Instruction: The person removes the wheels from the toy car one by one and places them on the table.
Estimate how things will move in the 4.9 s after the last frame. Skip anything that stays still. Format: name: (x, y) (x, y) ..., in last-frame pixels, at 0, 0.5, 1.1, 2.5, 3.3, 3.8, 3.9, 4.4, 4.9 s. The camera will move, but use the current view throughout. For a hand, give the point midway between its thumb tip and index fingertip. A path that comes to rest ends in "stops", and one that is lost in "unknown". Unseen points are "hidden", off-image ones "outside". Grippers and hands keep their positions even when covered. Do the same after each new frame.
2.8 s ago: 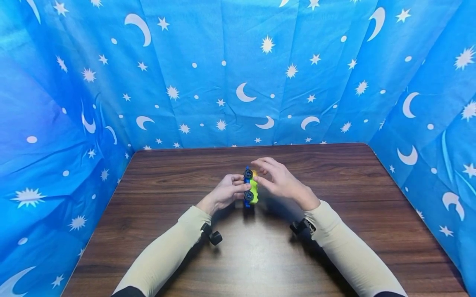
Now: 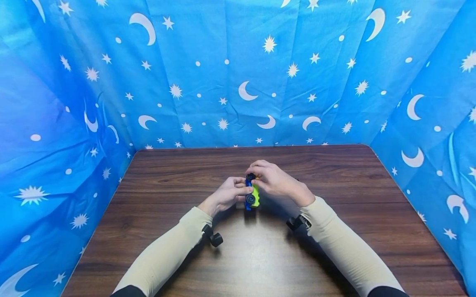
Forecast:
black toy wheel: (251, 177) (251, 178) (253, 181) (254, 178) (256, 175) (260, 173) (261, 172) (268, 171) (275, 169)
right hand: (252, 178) (253, 178) (256, 182) (257, 177) (261, 173) (265, 172) (266, 171) (273, 169) (280, 168)

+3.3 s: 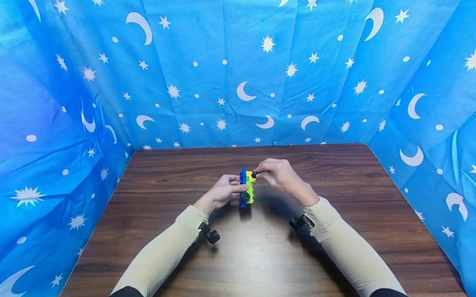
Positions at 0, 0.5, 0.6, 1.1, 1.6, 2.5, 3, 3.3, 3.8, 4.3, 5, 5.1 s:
black toy wheel: (254, 175) (258, 173) (260, 172) (266, 171) (274, 169) (282, 167) (287, 167) (290, 168) (294, 170) (297, 170) stops
right hand: (259, 173) (264, 172) (265, 171) (272, 169) (279, 168) (287, 165) (292, 165) (295, 166) (299, 167) (303, 167) stops

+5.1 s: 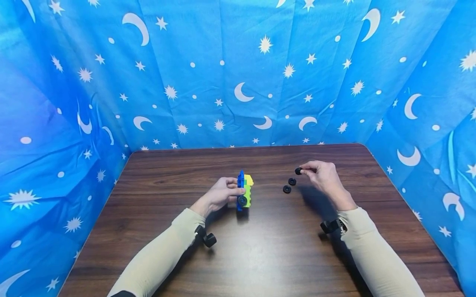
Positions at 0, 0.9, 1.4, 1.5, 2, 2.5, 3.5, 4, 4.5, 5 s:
black toy wheel: (298, 171) (301, 176) (302, 178) (302, 178) (303, 180) (303, 182) stops
right hand: (304, 169) (307, 173) (307, 176) (308, 177) (309, 179) stops

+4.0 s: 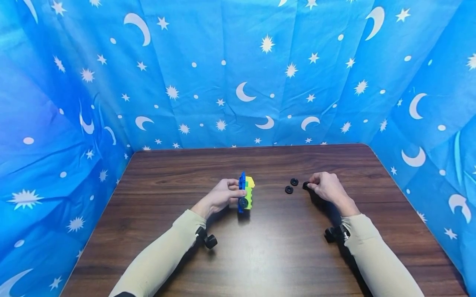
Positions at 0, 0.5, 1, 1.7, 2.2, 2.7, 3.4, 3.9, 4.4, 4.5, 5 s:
right hand: (312, 184) (311, 183) (312, 182) (312, 182) (312, 182) (312, 179) (307, 179) (297, 180) (289, 180) (287, 181) (279, 183)

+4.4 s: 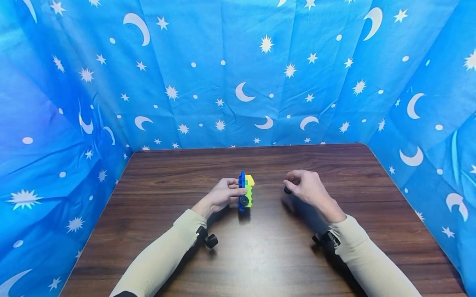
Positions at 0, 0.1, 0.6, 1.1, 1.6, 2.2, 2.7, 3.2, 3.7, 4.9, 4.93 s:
right hand: (288, 180) (286, 181) (278, 183) (269, 187) (260, 192) (250, 198) (246, 198) (246, 197) (247, 197) (251, 189) (251, 189)

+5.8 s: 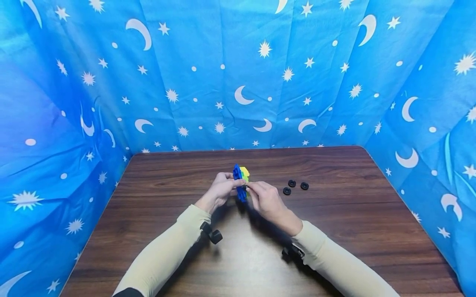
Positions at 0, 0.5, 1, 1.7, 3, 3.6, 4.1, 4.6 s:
black toy wheel: (248, 189) (248, 188) (249, 185) (256, 179) (274, 169) (282, 164) (287, 163) (292, 161)
right hand: (250, 186) (250, 186) (253, 185) (260, 178) (279, 168) (288, 163) (292, 161) (297, 160)

